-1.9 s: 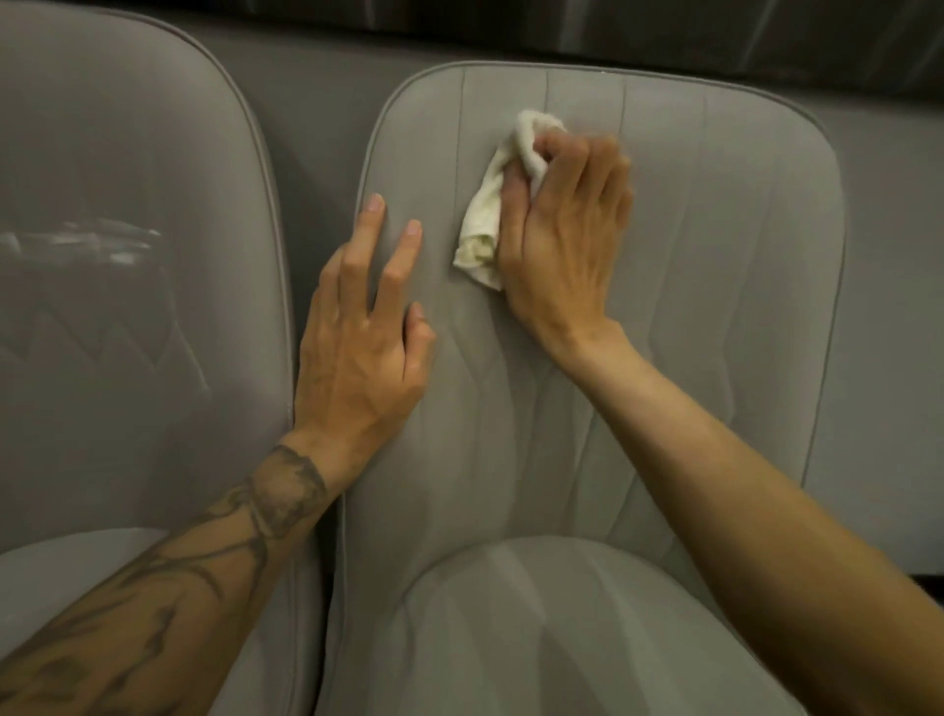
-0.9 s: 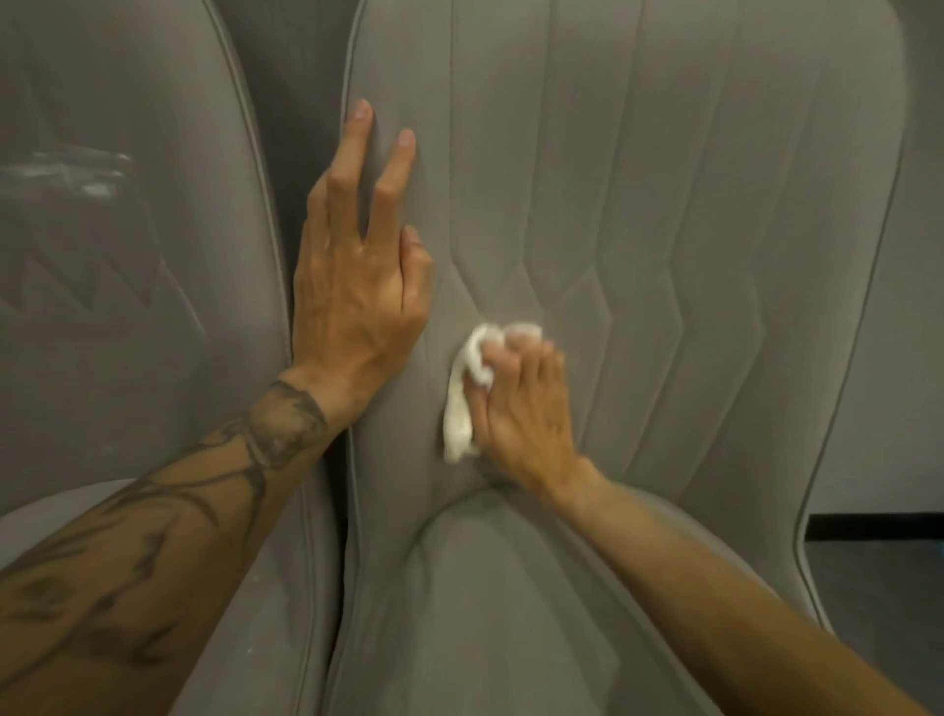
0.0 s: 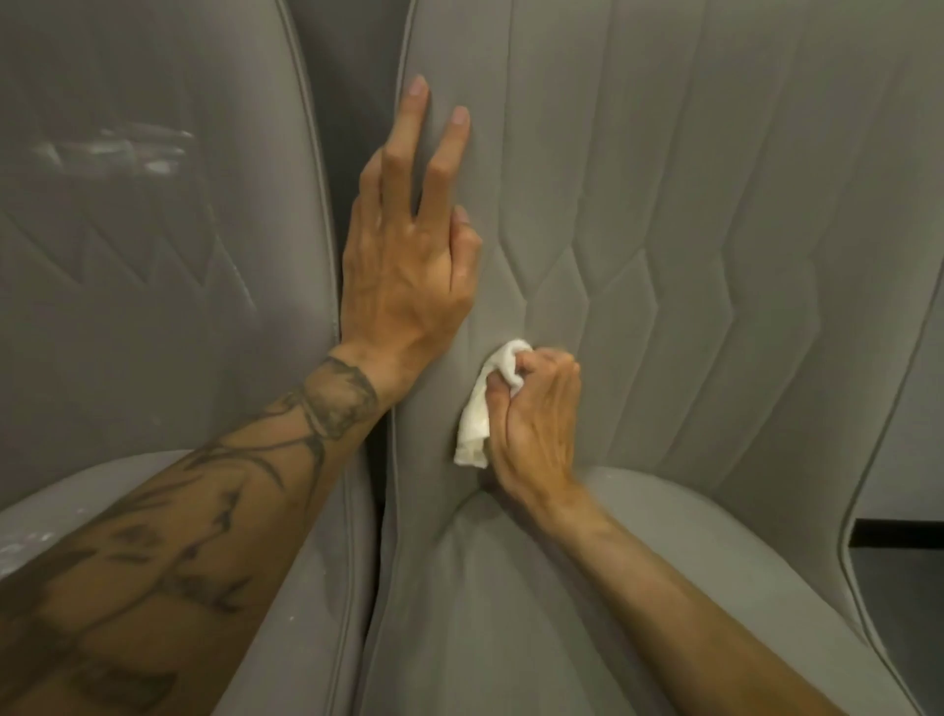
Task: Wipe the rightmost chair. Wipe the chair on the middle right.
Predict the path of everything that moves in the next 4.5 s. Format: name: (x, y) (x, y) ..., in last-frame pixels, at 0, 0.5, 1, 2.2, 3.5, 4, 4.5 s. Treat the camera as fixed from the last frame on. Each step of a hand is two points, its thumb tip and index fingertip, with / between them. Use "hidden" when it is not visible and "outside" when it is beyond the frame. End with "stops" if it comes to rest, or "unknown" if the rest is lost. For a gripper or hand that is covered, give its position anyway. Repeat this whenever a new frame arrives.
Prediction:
white cleaning cloth: (485, 396) (487, 263) (439, 62) (393, 337) (255, 644) (237, 642) (228, 590)
left hand: (445, 211)/(446, 113) (437, 209)/(418, 101) (406, 231)/(394, 121) (370, 492)/(378, 422) (45, 626)/(80, 609) (30, 618)/(80, 607) (38, 623)/(70, 610)
right hand: (500, 372)/(511, 372) (509, 240)/(523, 251) outside/(495, 5) (409, 307)/(431, 302) (256, 587)/(279, 594) (239, 599)/(268, 603) (228, 545)/(262, 543)

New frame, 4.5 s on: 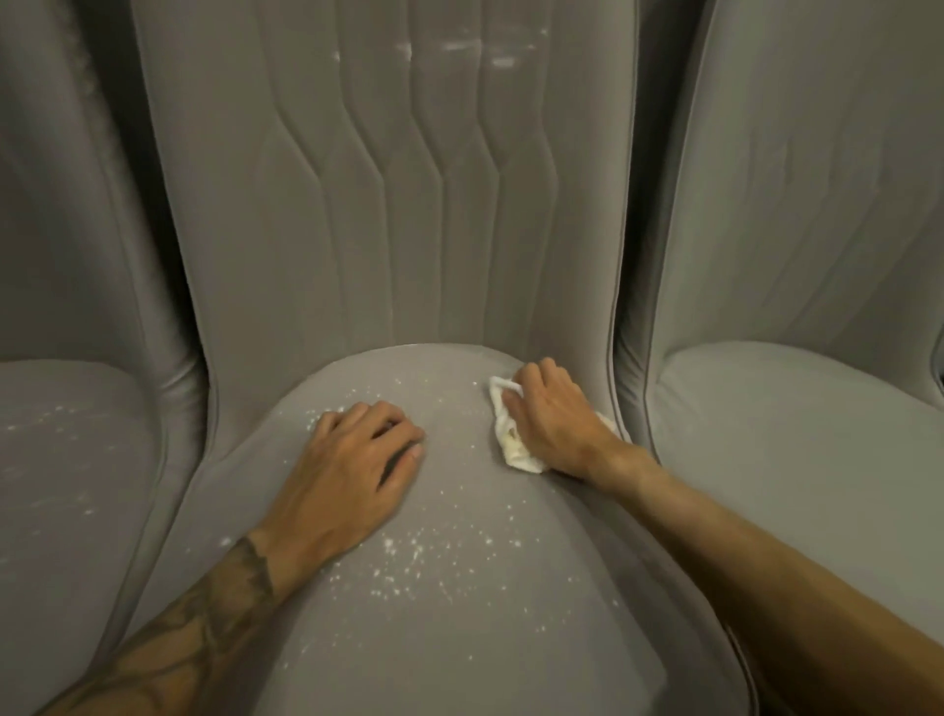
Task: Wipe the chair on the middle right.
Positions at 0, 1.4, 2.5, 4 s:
white cleaning cloth: (510, 428) (420, 411) (455, 382) (339, 419)
left hand: (413, 447)/(417, 445) (300, 465)/(312, 436) (282, 479)/(296, 447) (227, 466)/(243, 477)
right hand: (511, 392)/(524, 393) (429, 375)/(444, 374) (480, 357)/(489, 353) (347, 380)/(369, 377)

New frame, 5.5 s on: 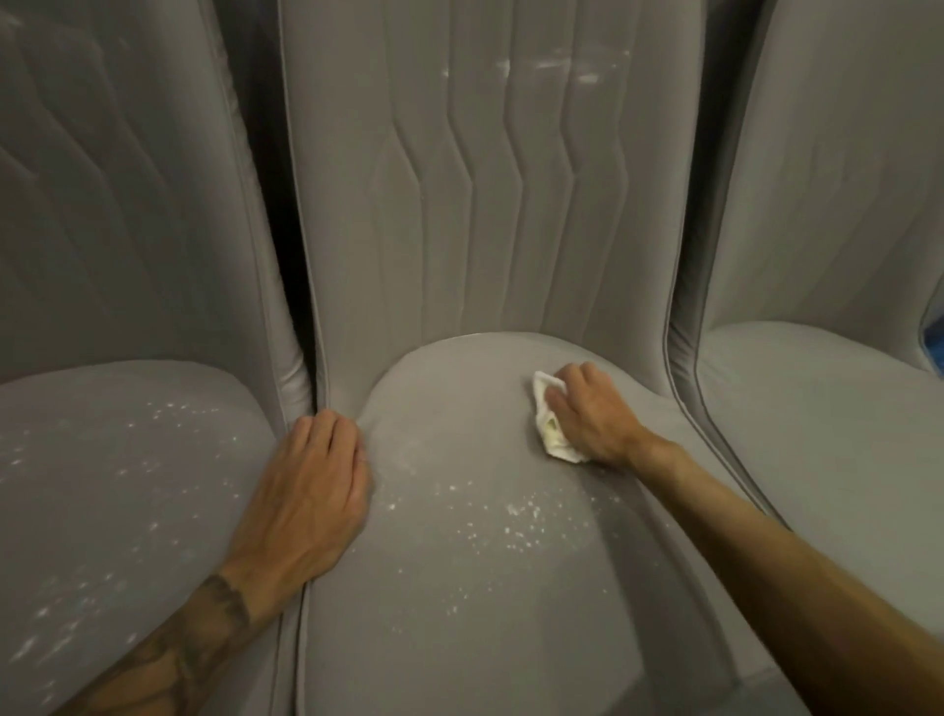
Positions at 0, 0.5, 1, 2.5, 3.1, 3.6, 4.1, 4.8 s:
white cleaning cloth: (550, 419) (560, 463) (602, 484) (637, 531) (591, 551) (558, 552) (556, 484) (476, 540)
left hand: (347, 448)/(345, 461) (340, 451)/(345, 462) (342, 456)/(346, 458) (338, 456)/(340, 451) (344, 456)/(343, 451) (350, 456)/(345, 461) (349, 482)/(345, 479) (339, 499)/(336, 487)
right hand: (554, 384)/(564, 383) (557, 429)/(568, 429) (599, 446)/(605, 443) (643, 488)/(652, 492) (597, 507)/(601, 514) (560, 508)/(564, 506) (568, 444)/(576, 443) (472, 494)/(483, 491)

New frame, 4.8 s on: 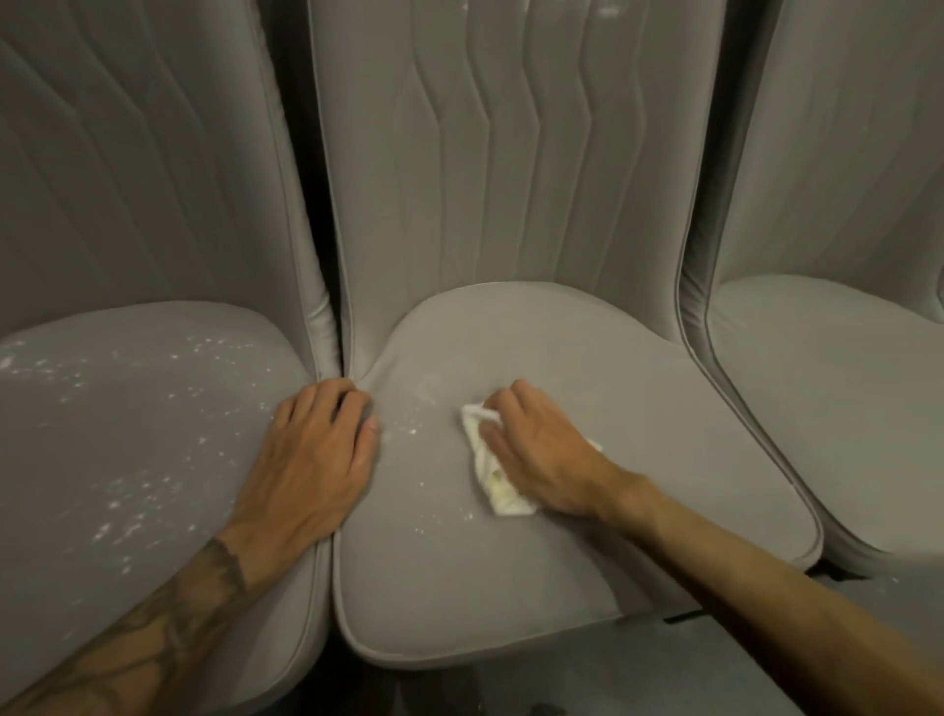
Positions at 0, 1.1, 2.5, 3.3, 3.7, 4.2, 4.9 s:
white cleaning cloth: (490, 462) (437, 423) (386, 405) (379, 537) (417, 539) (374, 652) (392, 626)
left hand: (365, 422)/(361, 414) (359, 421)/(360, 413) (285, 454)/(320, 413) (302, 431)/(322, 416) (364, 433)/(355, 421) (372, 443)/(355, 416) (371, 444)/(355, 418)
right hand: (486, 420)/(497, 420) (435, 387)/(447, 382) (377, 364)/(392, 357) (347, 484)/(360, 477) (408, 486)/(424, 487) (370, 578)/(387, 584) (413, 572)/(415, 584)

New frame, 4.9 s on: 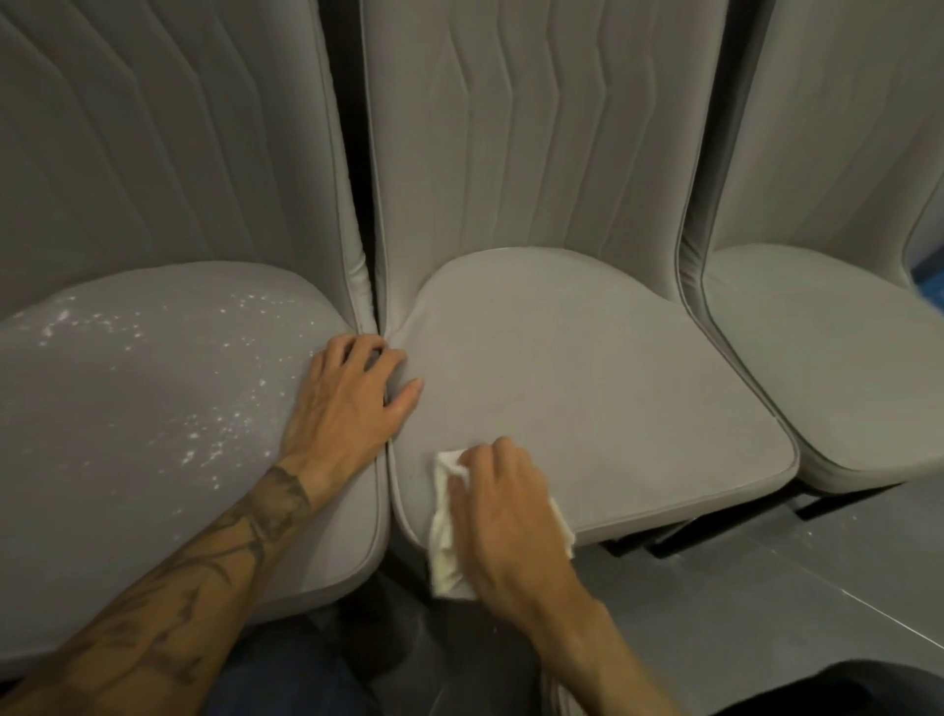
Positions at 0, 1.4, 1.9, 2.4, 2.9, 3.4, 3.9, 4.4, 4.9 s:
white cleaning cloth: (447, 524) (536, 269) (469, 276) (465, 281) (484, 276) (504, 272) (467, 287) (518, 311) (508, 307)
left hand: (412, 384)/(393, 365) (433, 339)/(421, 339) stops
right hand: (463, 481)/(463, 493) (551, 239)/(554, 246) (480, 242)/(481, 252) (462, 257)/(471, 260) (489, 249)/(494, 249) (520, 250)/(520, 247) (475, 256)/(474, 255) (526, 284)/(524, 279) (517, 277)/(515, 275)

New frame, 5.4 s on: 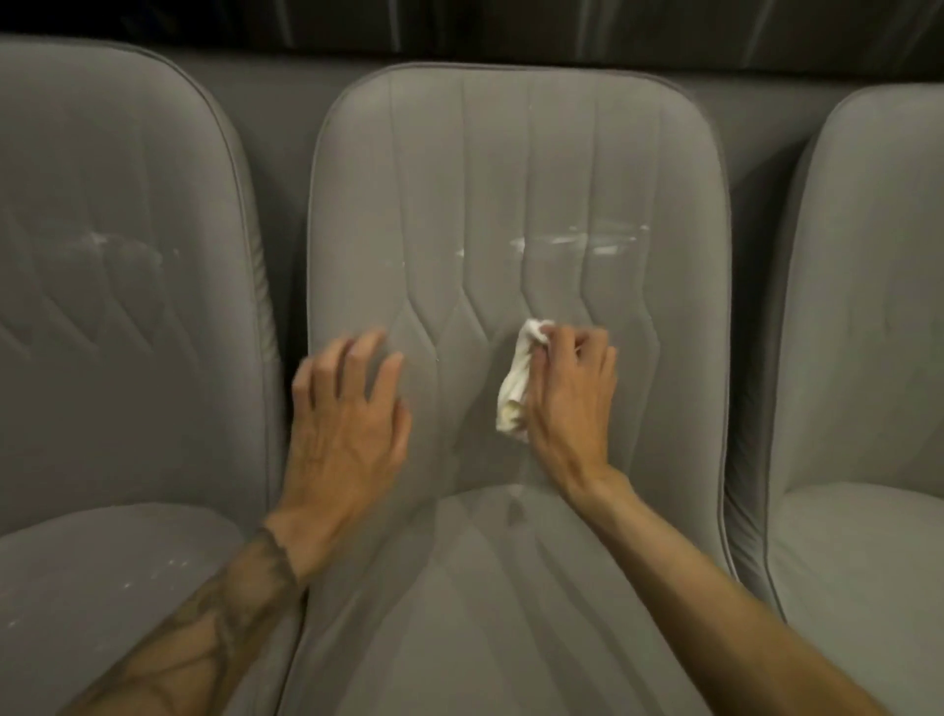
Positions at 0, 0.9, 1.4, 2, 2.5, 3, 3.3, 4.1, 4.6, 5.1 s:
white cleaning cloth: (518, 378) (543, 276) (551, 261) (532, 212) (526, 271) (569, 200) (539, 299) (510, 385) (512, 423) (499, 422)
left hand: (392, 402)/(388, 358) (375, 243)/(363, 175) stops
right hand: (540, 349)/(541, 337) (555, 265)/(558, 243) (558, 247)/(555, 227) (552, 186)/(561, 174) (534, 251)/(533, 233) (574, 184)/(579, 160) (545, 281)/(543, 261) (523, 374)/(523, 348) (521, 421)/(513, 397) (507, 416)/(507, 390)

